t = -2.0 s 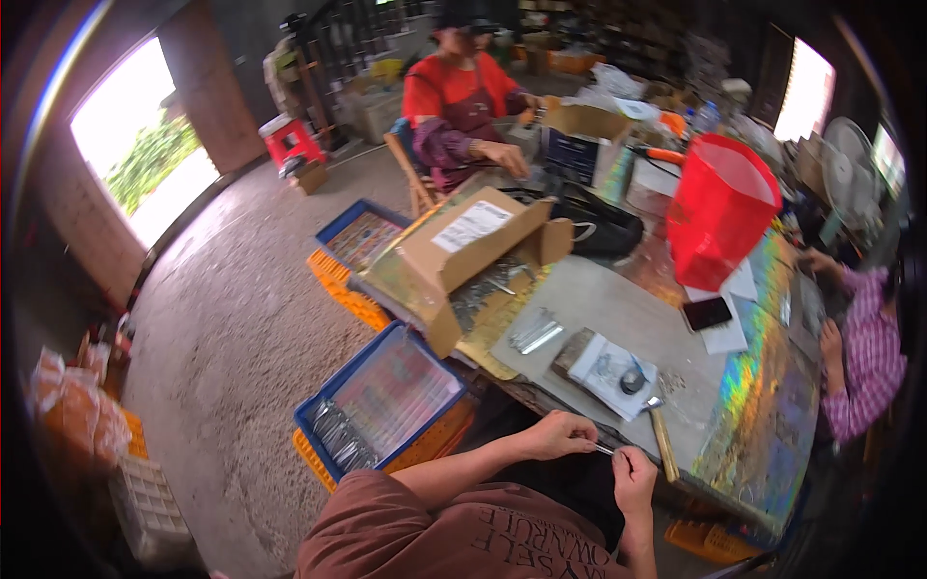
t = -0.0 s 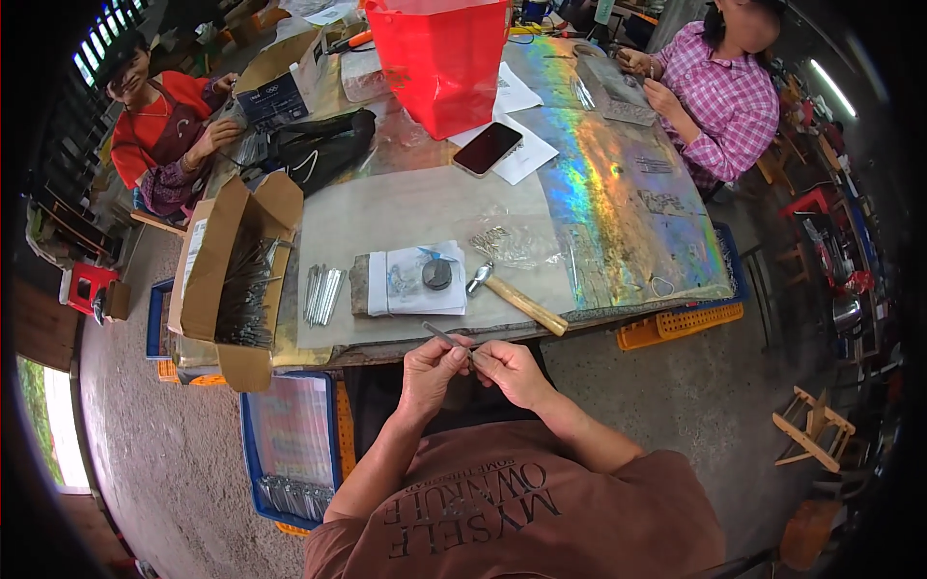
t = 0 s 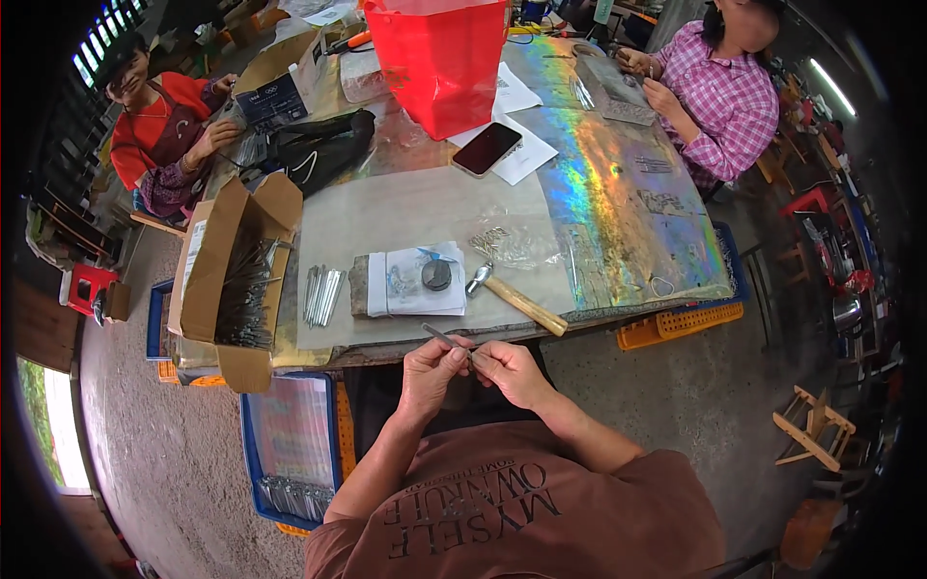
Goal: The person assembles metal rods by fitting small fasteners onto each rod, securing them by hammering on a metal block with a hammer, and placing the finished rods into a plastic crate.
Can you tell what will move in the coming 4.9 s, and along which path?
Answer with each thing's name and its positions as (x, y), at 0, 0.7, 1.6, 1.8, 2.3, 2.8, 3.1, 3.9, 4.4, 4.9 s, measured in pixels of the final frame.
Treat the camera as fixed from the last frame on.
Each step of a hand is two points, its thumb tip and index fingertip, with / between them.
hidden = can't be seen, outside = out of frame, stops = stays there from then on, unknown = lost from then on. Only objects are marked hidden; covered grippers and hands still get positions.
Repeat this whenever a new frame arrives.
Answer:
slim metal rod: (450, 342) (432, 344) (434, 347) (435, 348) (435, 346) (445, 337) (444, 337) (423, 337) stops
small metal fastener: hidden hidden hidden hidden (514, 255) (463, 341) (465, 345) (461, 352) (458, 353) hidden
right hand: (476, 355)/(473, 368) (505, 244)/(505, 242) (508, 246)/(505, 244) (513, 245)/(512, 241) (520, 258)/(517, 255) (469, 336)/(468, 341) (468, 342)/(470, 346) (467, 344)/(465, 358) (469, 344)/(466, 360) (463, 341)/(457, 354)

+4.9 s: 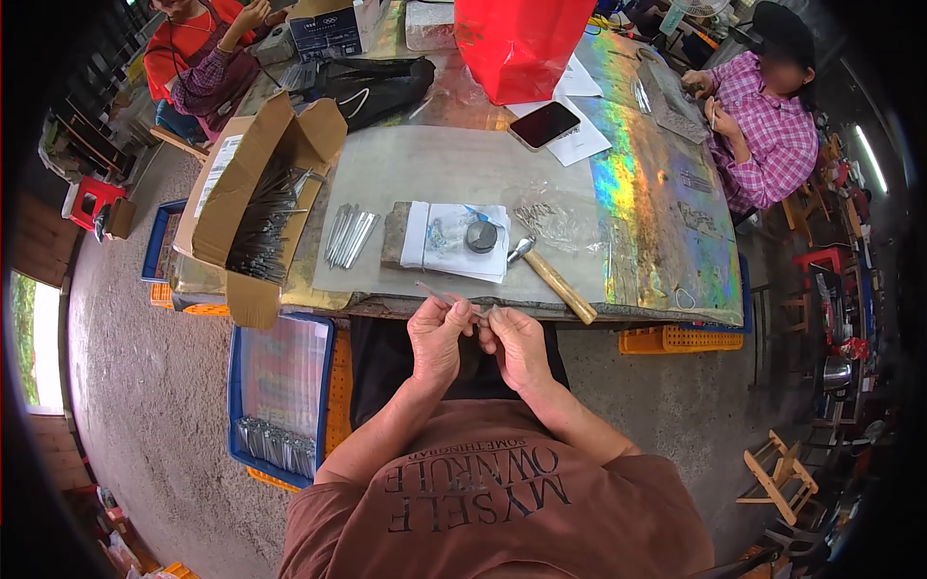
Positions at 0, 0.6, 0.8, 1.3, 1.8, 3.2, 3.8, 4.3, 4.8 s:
wooden-handled ball-peen hammer: (549, 276) (549, 276) (549, 276) (544, 272) (543, 271) (542, 217) (554, 211) (551, 278) (546, 271)
slim metal rod: (450, 301) (448, 298) (443, 286) (447, 215) (451, 218) (487, 222) (482, 221) (454, 213) (328, 229)
left hand: (466, 302)/(466, 301) (464, 299)/(464, 297) (460, 285)/(463, 284) (462, 216)/(462, 217) (465, 220)/(465, 222) (489, 229)/(483, 226) (487, 230)/(479, 228) (463, 225)/(457, 222) (339, 242)/(331, 245)
right hand: (494, 310)/(484, 322) (491, 307)/(488, 320) (500, 305)/(492, 319) (579, 287)/(572, 295) (564, 290)/(574, 284) (580, 262)/(568, 205) (584, 265)/(579, 209) (568, 296)/(555, 273) (566, 294)/(567, 280)

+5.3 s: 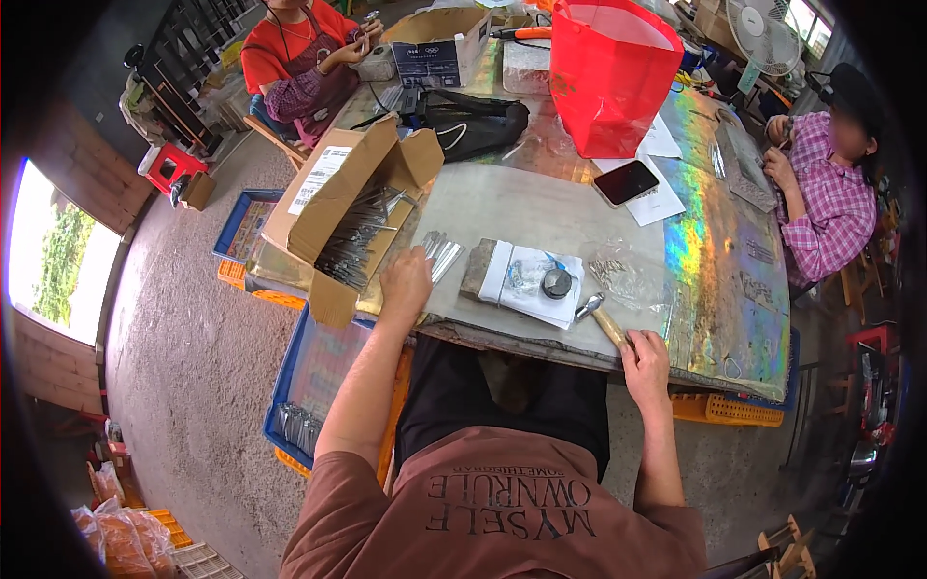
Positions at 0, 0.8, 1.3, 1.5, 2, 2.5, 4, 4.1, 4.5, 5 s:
bunch of metal rods: (436, 258) (437, 249) (440, 249) (438, 247) (434, 242) (428, 246) (387, 312) (381, 322) (321, 398) (291, 421)
left hand: (432, 263)/(420, 262) (446, 260)/(436, 243) (442, 260)/(438, 238) (439, 257)/(434, 239) (436, 252)/(430, 243) (450, 247)/(446, 241) (413, 291)/(414, 289) (408, 302)/(409, 300) (348, 391)/(339, 385) (305, 420)/(296, 416)

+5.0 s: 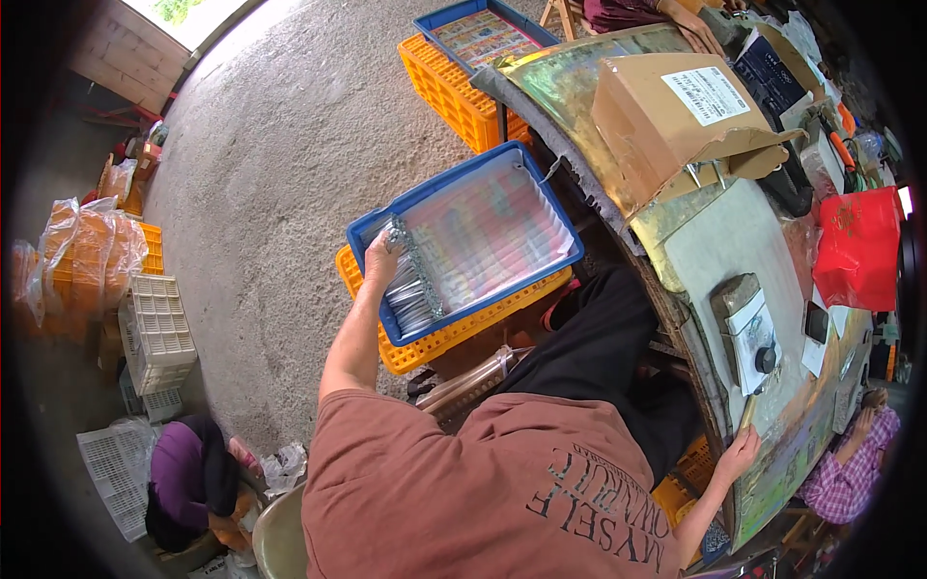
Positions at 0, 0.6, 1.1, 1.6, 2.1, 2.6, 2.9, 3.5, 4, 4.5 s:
left hand: (402, 246)/(395, 234) (398, 259)/(397, 242) (406, 264)/(394, 246) (399, 265)/(397, 251) (414, 271)/(413, 258) (417, 270)/(410, 252) (427, 271)/(422, 250) (601, 285)/(617, 270) (641, 219)/(663, 197) (657, 188)/(658, 145)

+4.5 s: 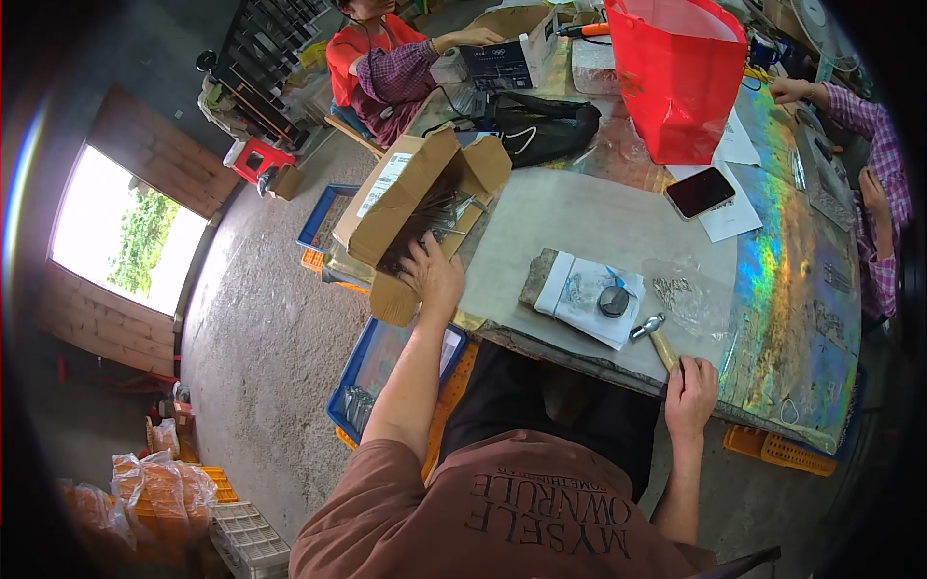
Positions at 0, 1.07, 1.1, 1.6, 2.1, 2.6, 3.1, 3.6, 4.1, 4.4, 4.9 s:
slim metal rod: hidden hidden hidden hidden hidden hidden (461, 246) (464, 243) (467, 222) (487, 254) (590, 391)
left hand: (455, 258)/(428, 233) (459, 237)/(430, 214) (460, 239)/(432, 215) (444, 245)/(419, 222) (438, 232)/(405, 222) (439, 230)/(409, 218) (448, 237)/(432, 216) (447, 245)/(452, 234) (464, 235)/(467, 230) (484, 262)/(488, 254) (587, 398)/(592, 387)
right hand: (679, 368)/(686, 357) (680, 371)/(688, 359) (680, 371)/(688, 359) (680, 369)/(688, 358) (680, 369)/(687, 359) (682, 370)/(689, 358) (682, 367)/(689, 356) (682, 365)/(689, 356) (683, 365)/(689, 355) (692, 368)/(697, 357) (607, 394)/(612, 389)

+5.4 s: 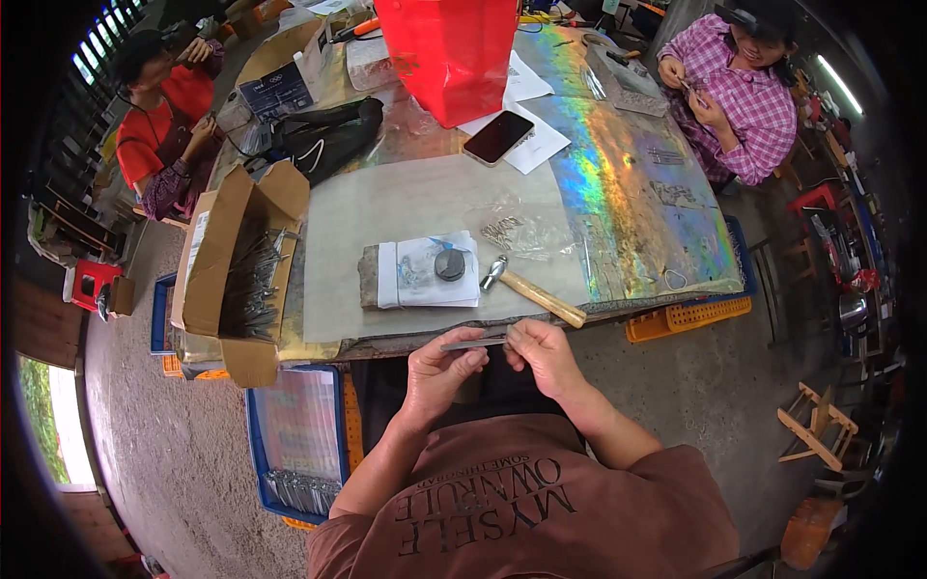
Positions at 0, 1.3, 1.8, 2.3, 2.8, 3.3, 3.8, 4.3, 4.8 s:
wooden-handled ball-peen hammer: (532, 291) (532, 291) (532, 291) (532, 291) (532, 291) (527, 288) (531, 295) (547, 278) (494, 243)
slim metal rod: (475, 343) (433, 333) (435, 318) (438, 323) (437, 324) (406, 286) (416, 254) (435, 253) (447, 251)
small metal fastener: hidden (526, 230) (481, 328) (471, 337) (473, 332) hidden hidden hidden hidden
left hand: (479, 354)/(477, 333) (448, 338)/(455, 335) (443, 319)/(450, 314) (446, 325)/(453, 320) (448, 326)/(453, 322) (420, 285)/(425, 283) (428, 253)/(432, 252) (439, 256)/(439, 252) (450, 261)/(446, 254)
right hand: (511, 329)/(509, 348) (529, 234)/(533, 234) (486, 328)/(485, 318) (476, 339)/(480, 329) (479, 326)/(486, 317) (551, 297)/(558, 286) (543, 321)/(544, 311) (557, 314)/(548, 278) (535, 280)/(516, 222)

